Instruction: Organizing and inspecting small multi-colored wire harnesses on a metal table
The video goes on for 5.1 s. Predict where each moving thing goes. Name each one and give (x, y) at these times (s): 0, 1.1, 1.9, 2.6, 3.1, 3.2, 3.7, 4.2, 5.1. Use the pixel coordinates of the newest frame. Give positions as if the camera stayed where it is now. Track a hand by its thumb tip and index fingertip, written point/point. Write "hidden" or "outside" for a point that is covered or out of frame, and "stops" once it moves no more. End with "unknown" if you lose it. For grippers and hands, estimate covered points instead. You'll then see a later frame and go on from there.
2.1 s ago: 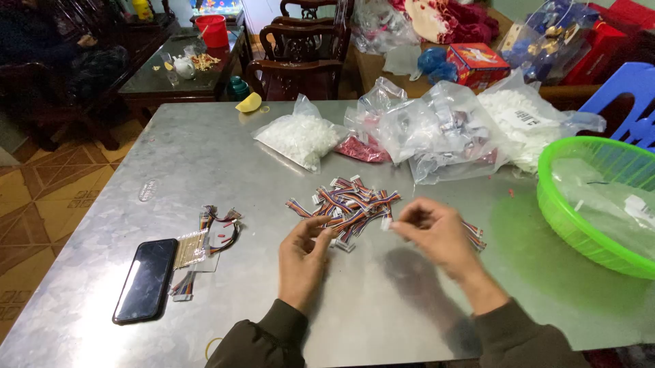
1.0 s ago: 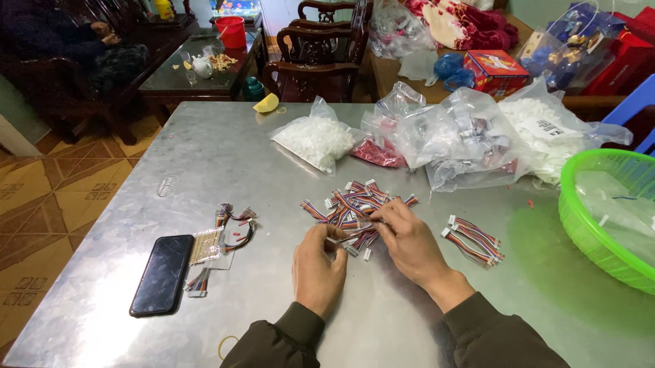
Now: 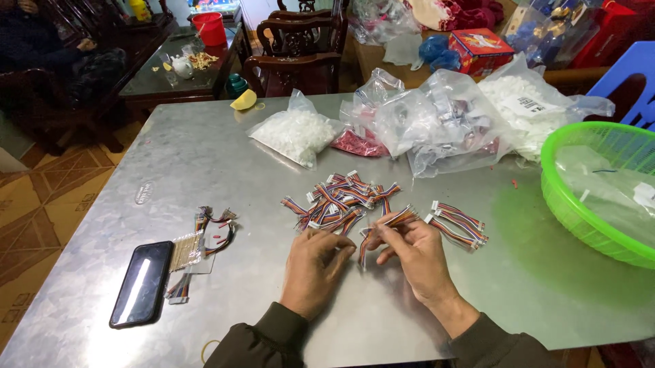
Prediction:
multi-colored wire harness with white connector: (387, 224) (367, 236) (356, 254) (355, 255) (362, 242) (359, 243) (374, 228) (372, 233) (368, 233)
left hand: (352, 248)/(352, 251) (314, 233)/(287, 206) (340, 253)/(337, 248) (340, 249)/(329, 245) (326, 252)/(323, 236) (330, 252)/(327, 236) (361, 250)/(363, 255) (358, 254)/(362, 266) (360, 257)/(364, 270)
right hand: (379, 226)/(377, 227) (364, 240)/(351, 241) (353, 257)/(342, 237) (352, 259)/(346, 240) (360, 247)/(349, 229) (357, 251)/(347, 228) (359, 232)/(357, 233) (354, 239)/(358, 242) (362, 235)/(359, 231)

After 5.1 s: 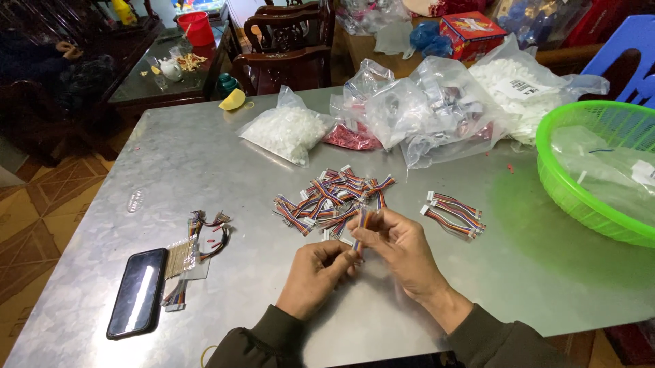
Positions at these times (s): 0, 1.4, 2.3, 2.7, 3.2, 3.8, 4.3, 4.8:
multi-colored wire harness with white connector: (361, 227) (369, 226) (358, 232) (362, 237) (356, 241) (359, 237) stops
left hand: (356, 252)/(359, 264) (327, 228)/(334, 218) (336, 233)/(339, 224) (340, 236)/(344, 226) (340, 237)/(342, 227) (345, 238)/(348, 233) (348, 245)/(347, 230) (348, 249)/(348, 229)
right hand: (355, 230)/(352, 226) (357, 238)/(359, 235) (351, 242)/(356, 241) (346, 248)/(352, 247) (345, 255)/(353, 253) (349, 246)/(352, 240) (351, 247)/(356, 240) (352, 249)/(359, 246)

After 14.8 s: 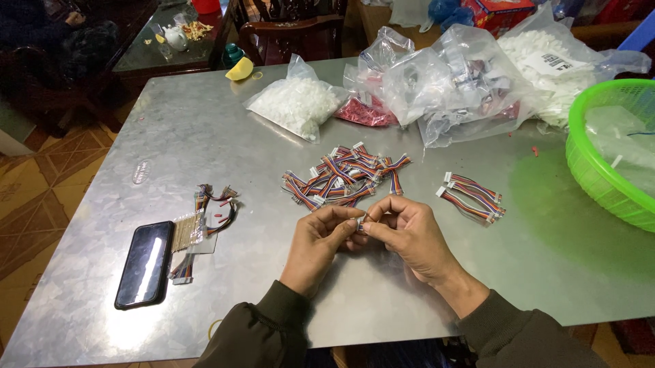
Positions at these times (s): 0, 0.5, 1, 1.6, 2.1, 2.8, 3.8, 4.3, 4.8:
multi-colored wire harness with white connector: (363, 224) (365, 226) (363, 225) (450, 187) (461, 204) stops
multi-colored wire harness with white connector: hidden hidden hidden hidden (357, 205) (374, 199) (374, 207) (395, 198) (386, 201)
multi-colored wire harness with white connector: hidden hidden hidden (344, 214) (344, 214) (358, 218) (366, 215) stops
left hand: (357, 221)/(361, 212) (356, 222)/(362, 212) (356, 222)/(362, 212) (313, 214)/(313, 195) (326, 209)/(329, 213) (345, 221)/(348, 216) (365, 229)/(369, 236) (361, 236)/(357, 231) (343, 213)/(347, 211)
right hand: (360, 226)/(370, 224) (368, 230)/(374, 230) (363, 227)/(372, 226) (433, 189)/(439, 182) (372, 211)/(365, 200) (379, 222)/(374, 217) (369, 211)/(377, 218) (383, 202)/(390, 209) (377, 211)/(376, 212)

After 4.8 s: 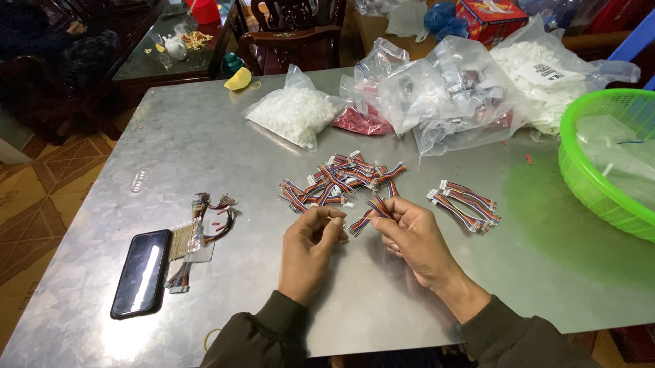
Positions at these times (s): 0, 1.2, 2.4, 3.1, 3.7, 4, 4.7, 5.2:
multi-colored wire harness with white connector: (381, 210) (373, 221) (370, 219) stops
left hand: (338, 221)/(342, 219) (343, 221)/(348, 208) (354, 225)/(355, 220) (355, 234)/(357, 214) (356, 233)/(357, 217) (354, 227)/(355, 222) (357, 235)/(357, 215) (356, 230)/(357, 217)
right hand: (372, 219)/(371, 220) (357, 229)/(357, 224) (360, 231)/(361, 227) (361, 236)/(363, 229) (356, 236)/(361, 233) (356, 237)/(361, 231) (361, 234)/(365, 230) (355, 237)/(364, 235)

